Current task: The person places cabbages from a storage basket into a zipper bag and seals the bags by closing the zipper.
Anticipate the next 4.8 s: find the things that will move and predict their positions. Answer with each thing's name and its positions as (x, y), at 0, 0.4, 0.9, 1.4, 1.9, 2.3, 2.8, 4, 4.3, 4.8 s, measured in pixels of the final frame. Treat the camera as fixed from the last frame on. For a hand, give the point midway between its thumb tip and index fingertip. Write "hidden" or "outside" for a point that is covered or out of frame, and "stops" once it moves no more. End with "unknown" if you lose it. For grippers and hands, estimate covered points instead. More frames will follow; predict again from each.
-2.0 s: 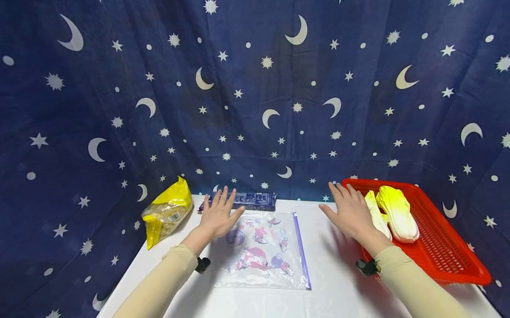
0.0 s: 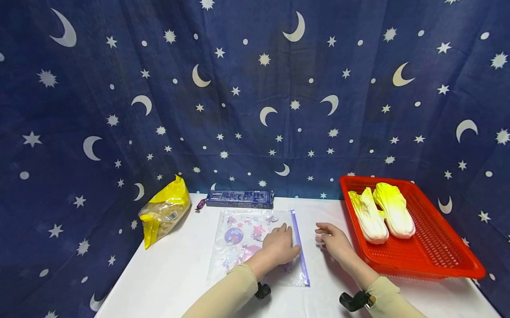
left hand: (296, 238) (303, 243) (293, 246) (287, 246) (286, 246) (283, 238) (280, 235) (265, 227) (267, 228) (258, 221)
right hand: (322, 233) (323, 234) (318, 234) (301, 230) (296, 230) (299, 232) (297, 231) (299, 226) (295, 225) (302, 225)

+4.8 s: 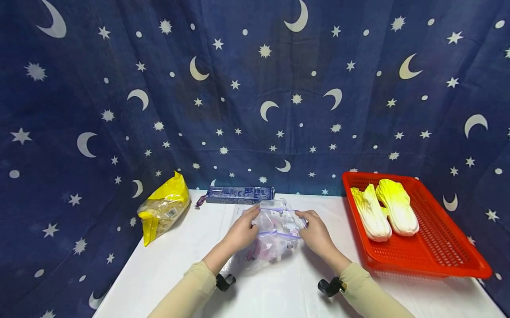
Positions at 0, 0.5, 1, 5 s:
left hand: (259, 219) (266, 222) (268, 227) (270, 231)
right hand: (303, 223) (304, 224) (302, 226) (407, 217)

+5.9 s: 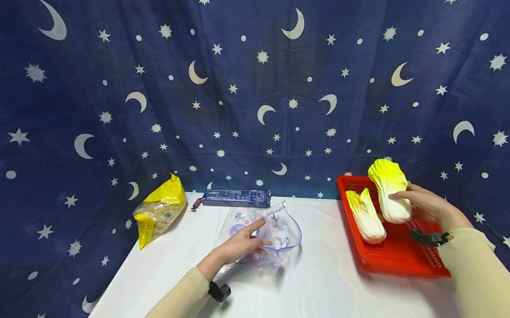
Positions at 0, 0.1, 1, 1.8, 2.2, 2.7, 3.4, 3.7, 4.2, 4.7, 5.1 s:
larger yellow-and-white napa cabbage: (390, 190) (383, 188) (320, 204) (300, 233) (297, 244) (301, 245) (300, 245) (299, 243) (295, 237) (292, 231) (287, 226)
left hand: (267, 232) (268, 231) (270, 231) (269, 230) (268, 230) (267, 230) (269, 230) (272, 232) (277, 233) stops
right hand: (398, 190) (391, 188) (327, 201) (303, 233) (300, 245) (304, 245) (301, 246) (299, 242) (291, 232) (294, 227) (290, 219)

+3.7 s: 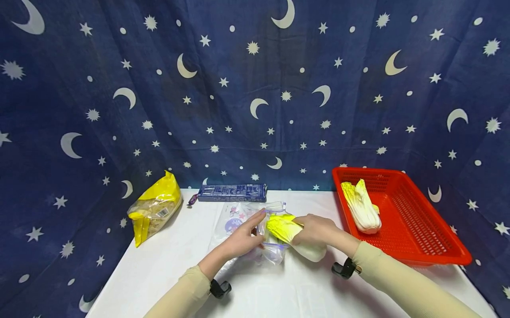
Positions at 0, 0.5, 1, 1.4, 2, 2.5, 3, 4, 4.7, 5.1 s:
larger yellow-and-white napa cabbage: (294, 237) (290, 231) (288, 225) (282, 220) (279, 223) (276, 222) stops
right hand: (294, 235) (287, 226) (289, 221) (286, 213) (284, 220) (282, 221) (278, 221) (282, 221) (286, 220) (294, 229)

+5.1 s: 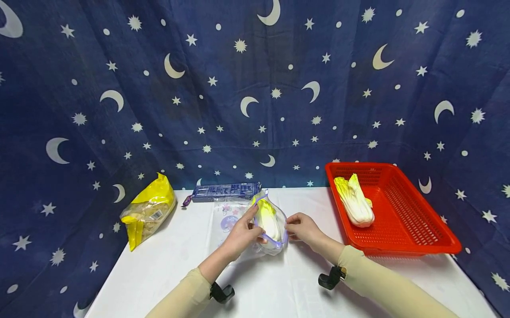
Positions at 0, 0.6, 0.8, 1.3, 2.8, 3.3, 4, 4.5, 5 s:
clear printed zipper bag with purple zip: (249, 228) (252, 231) (253, 228) (253, 222) (255, 212) (263, 214) (260, 211) (257, 209) (257, 207)
larger yellow-and-white napa cabbage: (269, 221) (263, 215) (262, 211) (260, 201) (258, 187) (263, 192) (261, 189) (258, 187) (258, 185)
left hand: (262, 219) (249, 210) (247, 206) (241, 196) (235, 170) (240, 181) (241, 173) (238, 171) (237, 167)
right hand: (288, 227) (284, 216) (285, 207) (280, 196) (279, 169) (280, 173) (281, 170) stops

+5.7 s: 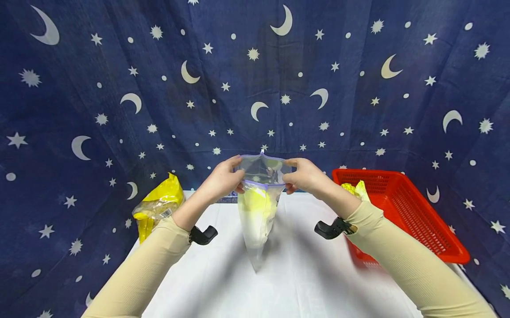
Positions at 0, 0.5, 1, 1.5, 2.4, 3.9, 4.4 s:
clear printed zipper bag with purple zip: (259, 208) (235, 211) (233, 218) (241, 221) (244, 227) stops
larger yellow-and-white napa cabbage: (257, 216) (225, 219) (219, 226) (221, 228) (223, 229) (223, 224) (223, 224)
left hand: (243, 164) (233, 167) (240, 182) (250, 188) (257, 194) stops
right hand: (286, 171) (269, 189) (269, 201) (277, 207) (292, 199) (362, 182) (371, 191)

